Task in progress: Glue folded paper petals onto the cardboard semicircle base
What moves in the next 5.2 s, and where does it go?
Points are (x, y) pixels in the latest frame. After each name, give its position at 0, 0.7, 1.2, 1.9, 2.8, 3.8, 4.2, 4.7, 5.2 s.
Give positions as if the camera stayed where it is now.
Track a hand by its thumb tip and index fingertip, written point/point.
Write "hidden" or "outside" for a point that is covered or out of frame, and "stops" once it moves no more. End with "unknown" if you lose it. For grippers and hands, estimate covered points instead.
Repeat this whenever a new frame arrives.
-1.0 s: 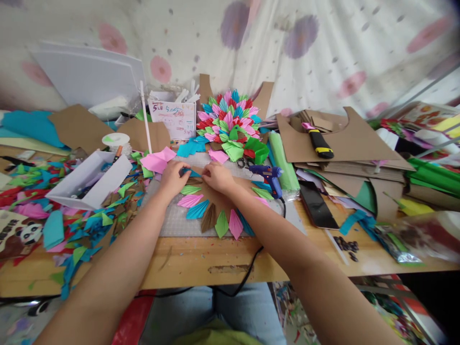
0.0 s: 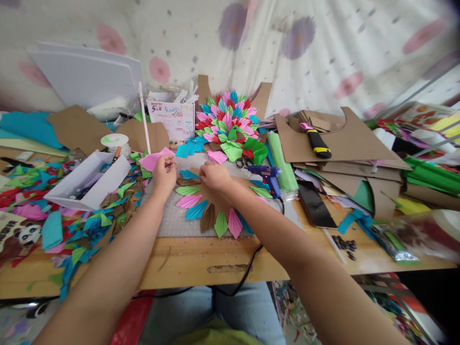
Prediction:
left hand: (173, 165)/(174, 158) (185, 174)/(188, 167) (184, 173)/(188, 167) (173, 168)/(175, 162) (178, 169)/(179, 164) (181, 171)/(180, 164) (177, 171)/(177, 163) (184, 173)/(179, 163) (186, 176)/(182, 164)

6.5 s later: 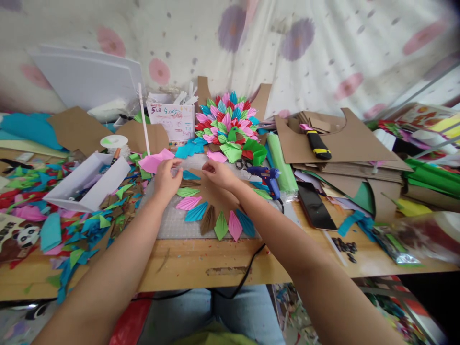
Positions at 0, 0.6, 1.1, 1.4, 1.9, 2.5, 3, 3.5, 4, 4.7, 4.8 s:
pink folded paper petal: (216, 157) (216, 157) (216, 157) (216, 157) (216, 158) (215, 178) (221, 181) stops
left hand: (181, 169)/(182, 163) (198, 171)/(196, 177) (159, 157)/(161, 165) (147, 154)/(153, 165) (155, 156)/(157, 160) (183, 166)/(184, 155) (216, 188)/(220, 184) (215, 189)/(217, 190) stops
right hand: (204, 172)/(202, 171) (198, 174)/(203, 182) (207, 165)/(210, 173) (221, 161)/(220, 167) (212, 169)/(214, 167) (224, 186)/(220, 190) (228, 184)/(225, 180) (227, 190)/(223, 190) (226, 188)/(223, 189) (226, 186)/(223, 186) (226, 186)/(223, 185)

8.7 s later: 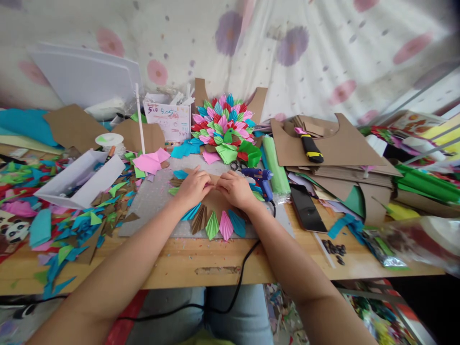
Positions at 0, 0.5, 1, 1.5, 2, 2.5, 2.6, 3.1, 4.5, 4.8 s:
pink folded paper petal: (213, 186) (216, 185) (215, 183) (219, 179) (213, 178) (210, 180) (210, 180) (207, 186) (209, 174) (212, 172)
left hand: (211, 185)/(210, 187) (214, 183)/(211, 185) (211, 181)/(208, 184) (200, 178)/(191, 180) (207, 177)/(201, 171) (205, 175)/(201, 170) (205, 175)/(201, 170) (205, 172)/(199, 166) (210, 181)/(202, 168) (212, 182)/(203, 168)
right hand: (215, 187)/(217, 189) (218, 184)/(221, 188) (220, 184)/(222, 188) (229, 183)/(229, 186) (220, 181)/(221, 184) (216, 185)/(217, 185) (216, 185)/(217, 186) (218, 183)/(216, 185) (220, 181)/(222, 184) (222, 180)/(223, 184)

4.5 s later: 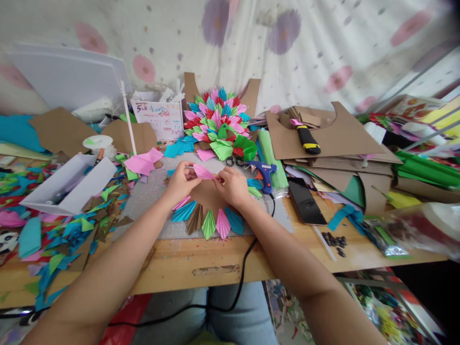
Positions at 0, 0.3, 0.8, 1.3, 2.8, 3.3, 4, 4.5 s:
pink folded paper petal: (203, 172) (206, 170) (214, 169) (185, 164) (168, 165) (167, 168) (173, 169) (169, 169)
blue hot glue gun: (264, 172) (264, 172) (264, 172) (264, 172) (262, 171) (269, 160) (203, 160) (204, 158)
left hand: (204, 179)/(195, 166) (205, 181)/(197, 166) (186, 168)/(178, 157) (167, 167)/(164, 160) (175, 164)/(172, 168) (172, 165)/(169, 170) (176, 168)/(176, 171) (174, 167)/(174, 169)
right hand: (215, 179)/(217, 182) (216, 178)/(218, 181) (224, 178)/(224, 181) (193, 171)/(196, 171) (260, 176)/(270, 170) (265, 172)/(276, 167) (202, 170)/(207, 165) (203, 167)/(209, 162)

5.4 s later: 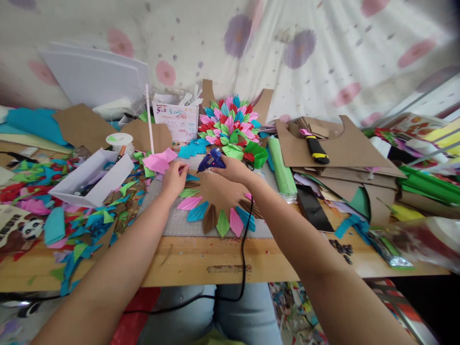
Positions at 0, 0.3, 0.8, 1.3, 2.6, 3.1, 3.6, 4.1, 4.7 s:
pink folded paper petal: (185, 168) (184, 168) (185, 168) (182, 165) (196, 172) (189, 165) (187, 164) (193, 166) (191, 170)
blue hot glue gun: (213, 161) (213, 160) (214, 161) (269, 165) (277, 177) stops
left hand: (188, 166)/(188, 169) (188, 166)/(188, 168) (189, 166)/(188, 168) (187, 164)/(186, 165) (196, 170)/(197, 172) (185, 160)/(176, 152) (192, 167)/(183, 155) stops
right hand: (209, 169)/(214, 161) (210, 169)/(214, 161) (210, 171)/(215, 162) (262, 172)/(266, 166) (198, 171)/(199, 171) (198, 169)/(199, 169) (200, 165)/(201, 166) (204, 171)/(203, 171) (201, 172)/(202, 172)

